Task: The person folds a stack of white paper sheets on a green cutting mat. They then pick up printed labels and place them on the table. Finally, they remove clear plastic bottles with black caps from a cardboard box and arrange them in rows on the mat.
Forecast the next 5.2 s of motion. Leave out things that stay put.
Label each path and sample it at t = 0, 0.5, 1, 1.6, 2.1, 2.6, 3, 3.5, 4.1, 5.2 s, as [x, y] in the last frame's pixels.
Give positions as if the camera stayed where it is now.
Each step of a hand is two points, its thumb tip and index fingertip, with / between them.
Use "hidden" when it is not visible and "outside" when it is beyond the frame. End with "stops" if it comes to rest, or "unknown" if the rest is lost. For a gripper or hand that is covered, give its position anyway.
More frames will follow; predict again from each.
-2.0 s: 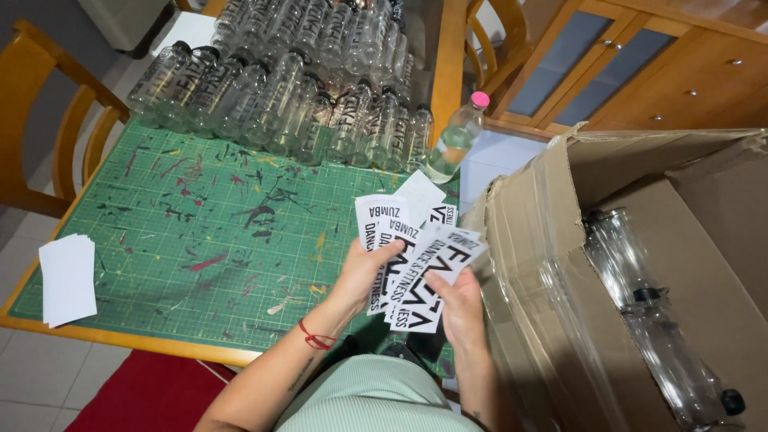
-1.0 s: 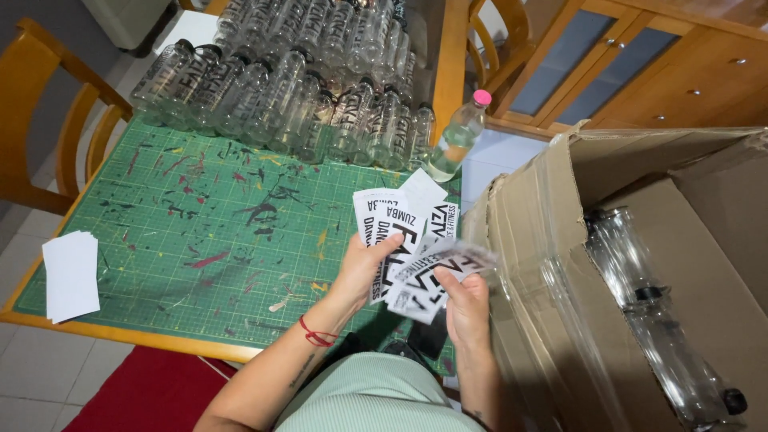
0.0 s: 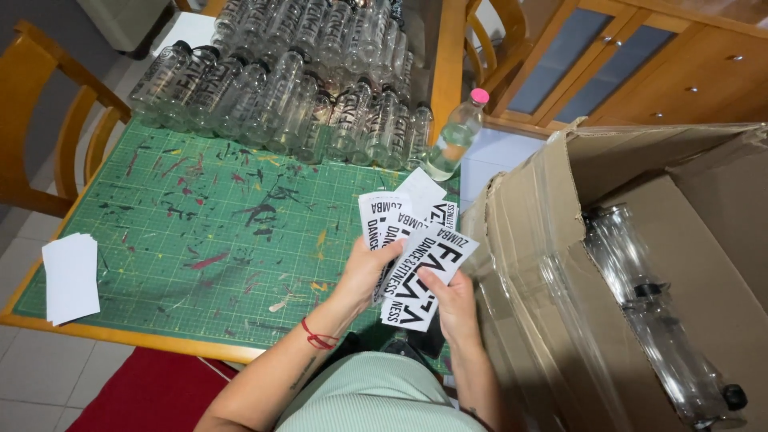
stack of printed FAIZA Zumba labels: [415, 264] [422, 259] [422, 257] [418, 262] [429, 252] [416, 258] [426, 254] [429, 257] [424, 248] [429, 246]
left hand: [412, 239]/[401, 236] [401, 224]/[396, 227] [407, 224]/[406, 232] [414, 236]/[406, 236] [398, 219]/[400, 229] [415, 240]/[407, 235] [398, 222]/[398, 232] [402, 229]/[399, 233] [421, 237]/[411, 230] [392, 215]/[398, 225]
right hand: [418, 269]/[421, 261] [437, 264]/[446, 245] [435, 262]/[437, 250] [424, 268]/[428, 256] [450, 256]/[454, 242] [418, 270]/[420, 260] [443, 259]/[453, 241] [443, 259]/[457, 238] [425, 249]/[427, 239] [446, 245]/[453, 227]

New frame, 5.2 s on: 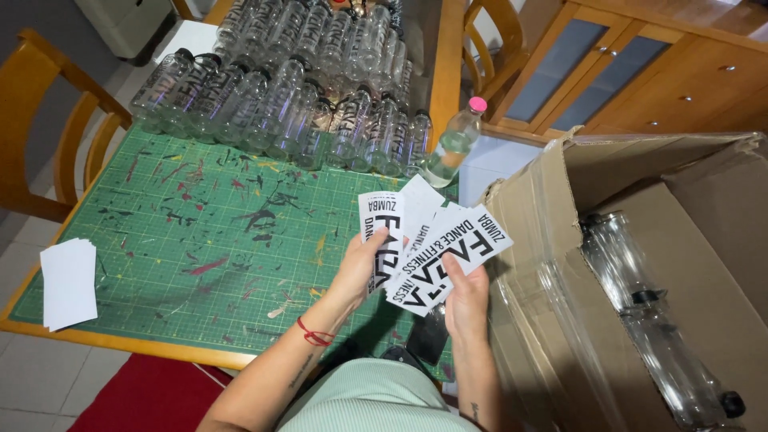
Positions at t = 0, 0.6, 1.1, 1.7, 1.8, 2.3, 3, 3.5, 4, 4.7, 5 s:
stack of printed FAIZA Zumba labels: [428, 252] [425, 254] [419, 258] [419, 236] [414, 235] [365, 255] [368, 275] [365, 271] [374, 265] [387, 259] [387, 254]
left hand: [391, 221]/[397, 231] [420, 237]/[411, 235] [418, 243]/[409, 238] [385, 208]/[393, 218] [384, 209]/[389, 218] [362, 256]/[364, 249] [357, 273]/[369, 264] [361, 273]/[368, 255] [359, 262]/[372, 251] [368, 252]/[370, 241] [368, 245]/[367, 236]
right hand: [445, 251]/[452, 233] [430, 256]/[432, 240] [421, 262]/[425, 248] [437, 238]/[446, 223] [427, 237]/[436, 221] [367, 263]/[376, 250] [371, 273]/[374, 263] [386, 280]/[380, 265] [391, 279]/[389, 267] [410, 267]/[416, 252] [409, 275]/[415, 256]

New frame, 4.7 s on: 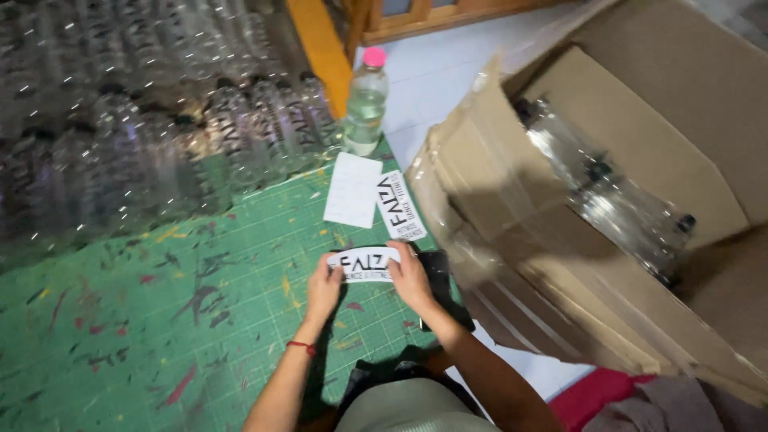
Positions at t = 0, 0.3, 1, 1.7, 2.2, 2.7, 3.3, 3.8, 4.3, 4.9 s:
stack of printed FAIZA Zumba labels: [364, 264] [357, 254] stops
clear plastic bottle with black cap: hidden hidden hidden [598, 137] [598, 137] [679, 122] [645, 129] [685, 93] [264, 300] [256, 279]
clear plastic bottle with black cap: hidden hidden hidden hidden hidden hidden [638, 226] [697, 138] [575, 175] [288, 264]
left hand: [341, 267]/[336, 254] [335, 257]/[328, 246] [338, 254]/[313, 236] [632, 274]/[641, 245] [710, 216]/[712, 187] [716, 165]/[671, 78] [680, 172]/[630, 93] [731, 171]/[682, 58] [273, 312]/[220, 283] [255, 275]/[227, 270]
right hand: [391, 261]/[388, 243] [403, 286]/[397, 264] [678, 384]/[644, 364] [635, 175]/[637, 147] [630, 190]/[624, 157] outside/[711, 48] [617, 226]/[611, 194] [692, 137]/[694, 93] [611, 221]/[559, 193] [296, 291]/[275, 304]

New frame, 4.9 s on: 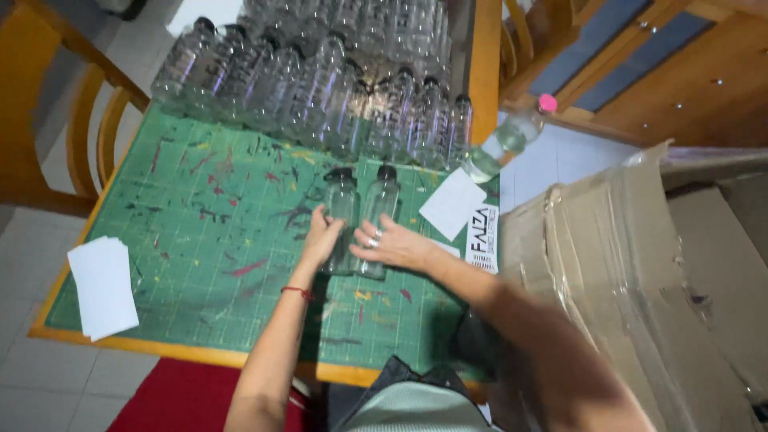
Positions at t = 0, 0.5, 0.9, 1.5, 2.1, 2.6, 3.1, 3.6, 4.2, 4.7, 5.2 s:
clear plastic bottle with black cap: [340, 222] [343, 210] stops
clear plastic bottle with black cap: hidden hidden hidden hidden hidden [636, 270] outside outside outside [534, 229] [314, 200]
clear plastic bottle with black cap: hidden hidden hidden hidden hidden hidden hidden hidden [567, 283] [617, 253] [748, 243]
left hand: [345, 217]/[323, 203] [349, 210]/[327, 196] [346, 201]/[324, 195] [338, 207]/[316, 203] [538, 207]/[543, 177] outside outside outside [763, 324]/outside [531, 271]/[533, 175] [327, 218]/[283, 180]
right hand: [374, 245]/[355, 244] [378, 246]/[348, 237] [370, 231]/[378, 206] [447, 212]/[444, 195] [750, 249]/[746, 235] [631, 296]/[648, 266] [766, 287]/outside [664, 355]/[662, 321] [579, 285]/[598, 268] [649, 278]/[656, 252] [765, 243]/[763, 214]

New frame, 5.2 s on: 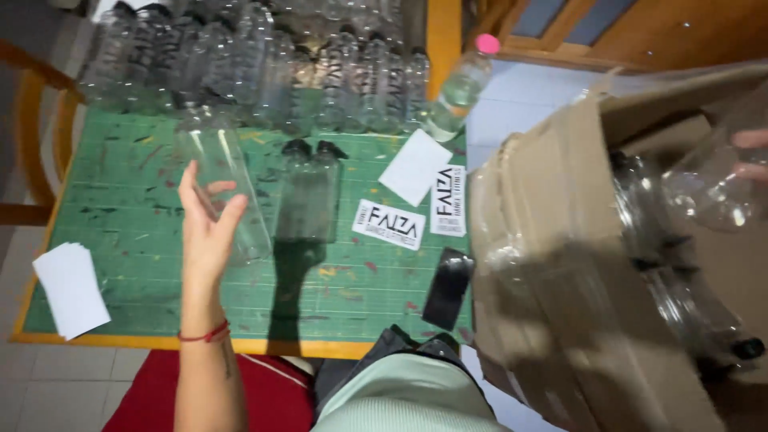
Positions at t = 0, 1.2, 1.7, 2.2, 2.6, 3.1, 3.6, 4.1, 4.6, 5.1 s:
clear plastic bottle with black cap: [720, 174] [243, 190] [273, 177] stops
clear plastic bottle with threaded neck: hidden hidden hidden hidden [670, 206] [674, 204] [712, 192] [693, 175] [695, 185] [699, 205]
black bottle cap: hidden hidden hidden hidden hidden hidden hidden hidden [648, 257] outside
left hand: [239, 197]/[192, 163] [219, 188]/[202, 186] [211, 180]/[199, 190] unknown
right hand: [730, 172]/[729, 140] [232, 219]/[253, 198] [341, 229]/[334, 217] [714, 182]/[711, 167] [713, 251]/[706, 250] [681, 241]/[695, 223] outside [658, 258]/[656, 260] [657, 284]/[634, 262] outside

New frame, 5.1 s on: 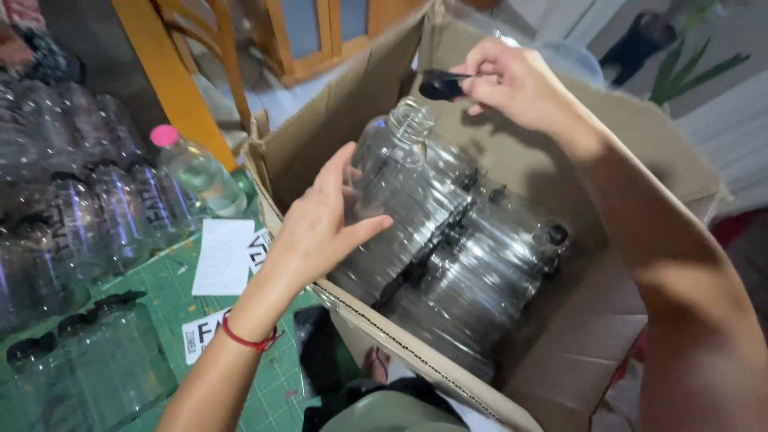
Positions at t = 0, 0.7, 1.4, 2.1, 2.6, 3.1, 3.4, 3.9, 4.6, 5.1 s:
clear plastic bottle with threaded neck: [384, 186] [405, 186] [437, 199] [452, 228] [444, 215] [421, 213] [444, 348] [398, 286] outside outside
black bottle cap: [442, 85] [473, 110] [528, 93] [538, 93] [554, 129] [559, 136] [601, 281] [497, 245] [199, 407] [80, 417]
left hand: [388, 222]/[350, 145] [398, 213]/[375, 135] [448, 243]/[424, 156] [470, 214]/[484, 184] [463, 260]/[457, 161] [443, 257]/[442, 155] [392, 363]/[496, 336] [398, 371]/[390, 246] outside/[249, 379] outside/[145, 407]
right hand: [469, 93]/[470, 89] [480, 138]/[495, 135] [577, 65]/[569, 68] [581, 81]/[532, 51] [564, 141]/[538, 111] [534, 149]/[519, 126] [615, 320]/[537, 243] [490, 282]/[462, 222] outside/[170, 366] [57, 419]/[74, 406]

